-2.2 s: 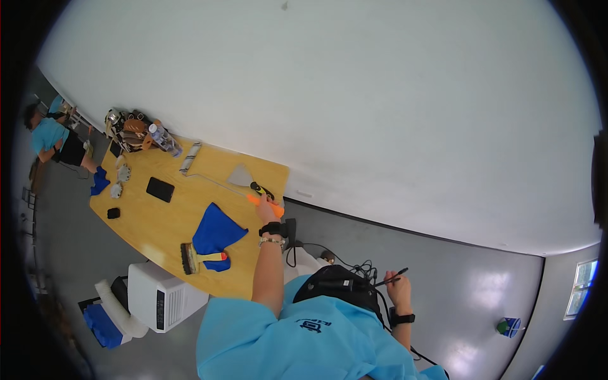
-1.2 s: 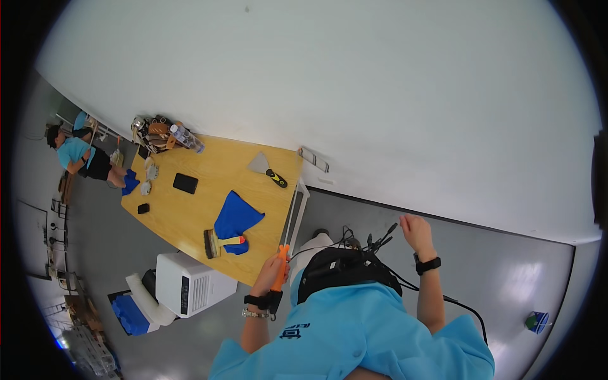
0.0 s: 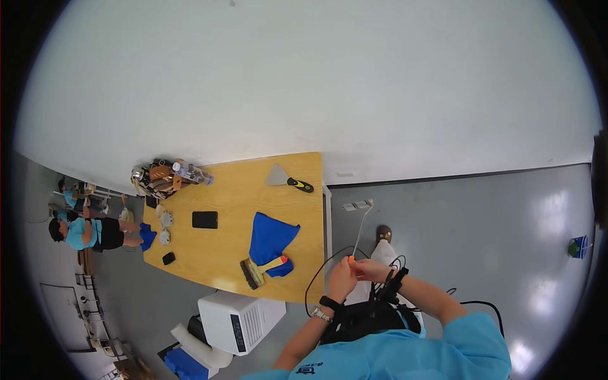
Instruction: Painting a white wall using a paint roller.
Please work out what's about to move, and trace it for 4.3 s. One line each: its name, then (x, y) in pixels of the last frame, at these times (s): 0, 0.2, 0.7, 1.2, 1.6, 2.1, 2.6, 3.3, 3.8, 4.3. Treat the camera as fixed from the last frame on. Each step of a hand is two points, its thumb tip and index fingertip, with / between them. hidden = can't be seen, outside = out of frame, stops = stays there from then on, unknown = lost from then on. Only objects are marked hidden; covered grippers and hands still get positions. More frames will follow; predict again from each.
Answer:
paint roller with orange handle: (360, 229) (365, 219) (361, 210) (349, 196) (348, 196) (352, 199) (361, 204) (389, 200) (405, 172) (389, 82)
left hand: (353, 267)/(350, 258) (362, 265)/(356, 252) (373, 275)/(375, 275) (371, 298)/(374, 296) (359, 316)/(360, 315) (345, 296)/(348, 296) (355, 256)/(357, 253) (378, 256)/(383, 249) (401, 272)/(402, 263) (384, 268)/(383, 237)
right hand: (348, 261)/(345, 267) (355, 257)/(352, 257) (360, 222)/(362, 224) (349, 214)/(352, 217) (347, 215)/(350, 218) (354, 228)/(355, 231) (367, 254)/(367, 253) (395, 283)/(390, 271) (390, 302)/(396, 276) (393, 259)/(399, 232)

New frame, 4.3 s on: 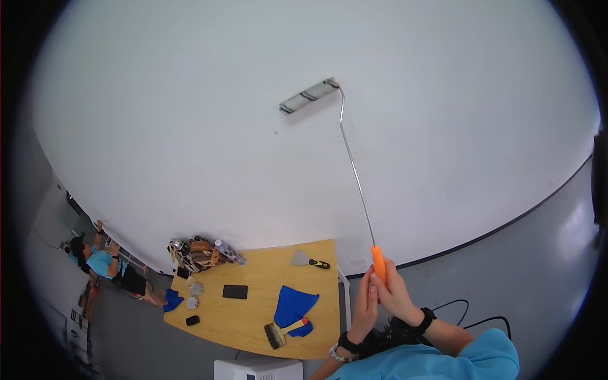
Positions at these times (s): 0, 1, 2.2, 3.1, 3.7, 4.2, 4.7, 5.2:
paint roller with orange handle: (355, 171) (263, 3) (342, 100) (363, 128) outside (384, 36) (407, 209) (396, 167)
left hand: (373, 283)/(371, 265) (263, 77)/(283, 74) (357, 203)/(368, 200) (357, 307)/(360, 304) (347, 340)/(349, 341) (346, 348)/(349, 351) (348, 345)/(351, 345) (353, 348)/(349, 348)
right hand: (376, 272)/(378, 255) (444, 264)/(445, 250) (422, 262)/(420, 252) (377, 225)/(376, 223) outside (392, 121)/(395, 125) (409, 272)/(413, 272) (399, 246)/(404, 240)

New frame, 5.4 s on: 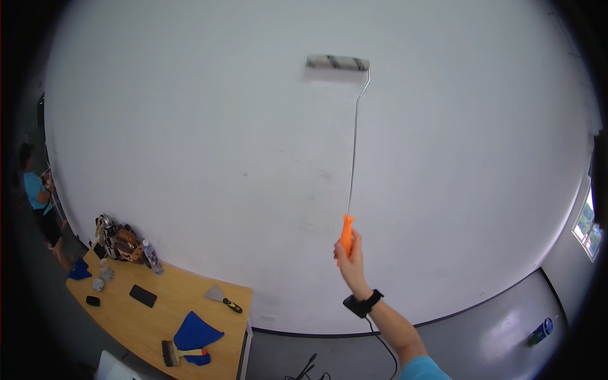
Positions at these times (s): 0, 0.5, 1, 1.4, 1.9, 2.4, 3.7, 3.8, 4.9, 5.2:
paint roller with orange handle: (354, 152) outside (323, 10) (363, 71) (377, 179) (343, 300) (312, 322) (312, 322) (303, 322) (296, 327)
right hand: (338, 241)/(346, 227) outside (333, 66)/(337, 63) (364, 153)/(363, 147) (350, 255)/(351, 258) (336, 363)/(339, 365) (319, 340)/(319, 345) (318, 340)/(317, 344) (311, 338)/(311, 343) (299, 336)/(300, 341)

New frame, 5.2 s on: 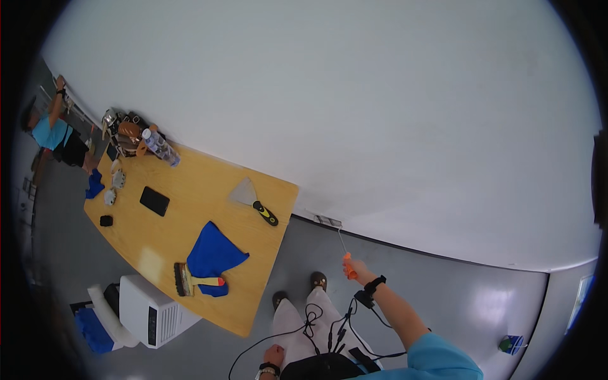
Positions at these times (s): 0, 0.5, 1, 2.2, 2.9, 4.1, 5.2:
paint roller with orange handle: (343, 242) (329, 234) (330, 238) (340, 246) (351, 245) (453, 267) hidden
left hand: (281, 345)/(282, 346) (318, 348)/(316, 352) (312, 347)/(308, 354) (295, 354)/(288, 359) (291, 349)/(284, 351) (357, 340)/(355, 338) (559, 301)/(557, 271)
right hand: (344, 256)/(343, 261) (326, 244)/(327, 248) (326, 254)/(326, 258) (332, 262)/(330, 266) (342, 261)/(340, 266) (393, 352)/(390, 345) (455, 346)/(462, 332)

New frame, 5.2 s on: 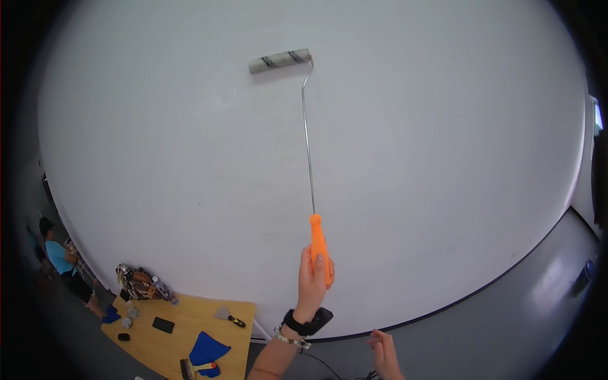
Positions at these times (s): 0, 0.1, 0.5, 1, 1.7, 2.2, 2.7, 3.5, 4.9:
paint roller with orange handle: (308, 152) (301, 110) outside (298, 15) (343, 240) (343, 155) (355, 204) (364, 249) outside
left hand: (317, 249)/(325, 241) (307, 198)/(318, 193) (280, 28)/(292, 37) (311, 52)/(321, 64) (356, 321)/(357, 306) (303, 322)/(310, 319) (257, 332)/(264, 331) (296, 334)/(304, 332) (383, 44)/(379, 51)
right hand: (375, 344)/(374, 332) (386, 343)/(385, 331) (399, 345)/(398, 335) (398, 343)/(399, 331) (346, 342)/(359, 317) (351, 258)/(362, 234) (334, 6)/outside (357, 322)/(364, 315) (404, 347)/(412, 330)

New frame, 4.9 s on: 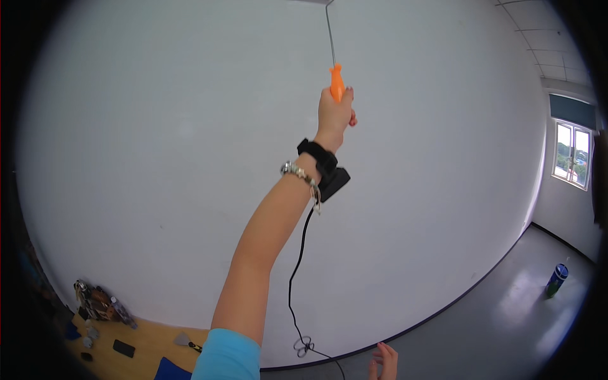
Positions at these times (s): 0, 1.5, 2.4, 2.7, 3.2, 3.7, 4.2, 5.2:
paint roller with orange handle: (332, 43) (261, 62) (276, 161) (300, 257) (312, 294) (317, 314) (322, 323) (317, 344)
left hand: (351, 86)/(346, 92) (267, 114)/(264, 104) (289, 209)/(291, 201) (328, 325)/(328, 319) (339, 362)/(336, 356) (343, 375)/(340, 374) (348, 377)/outside (336, 366)/outside
right hand: (375, 362)/(380, 346) (356, 360)/(357, 348) (381, 349)/(379, 339) (349, 354)/(348, 339) (331, 367)/(334, 346) outside/(341, 363) outside/(348, 366) (334, 370)/(334, 367)

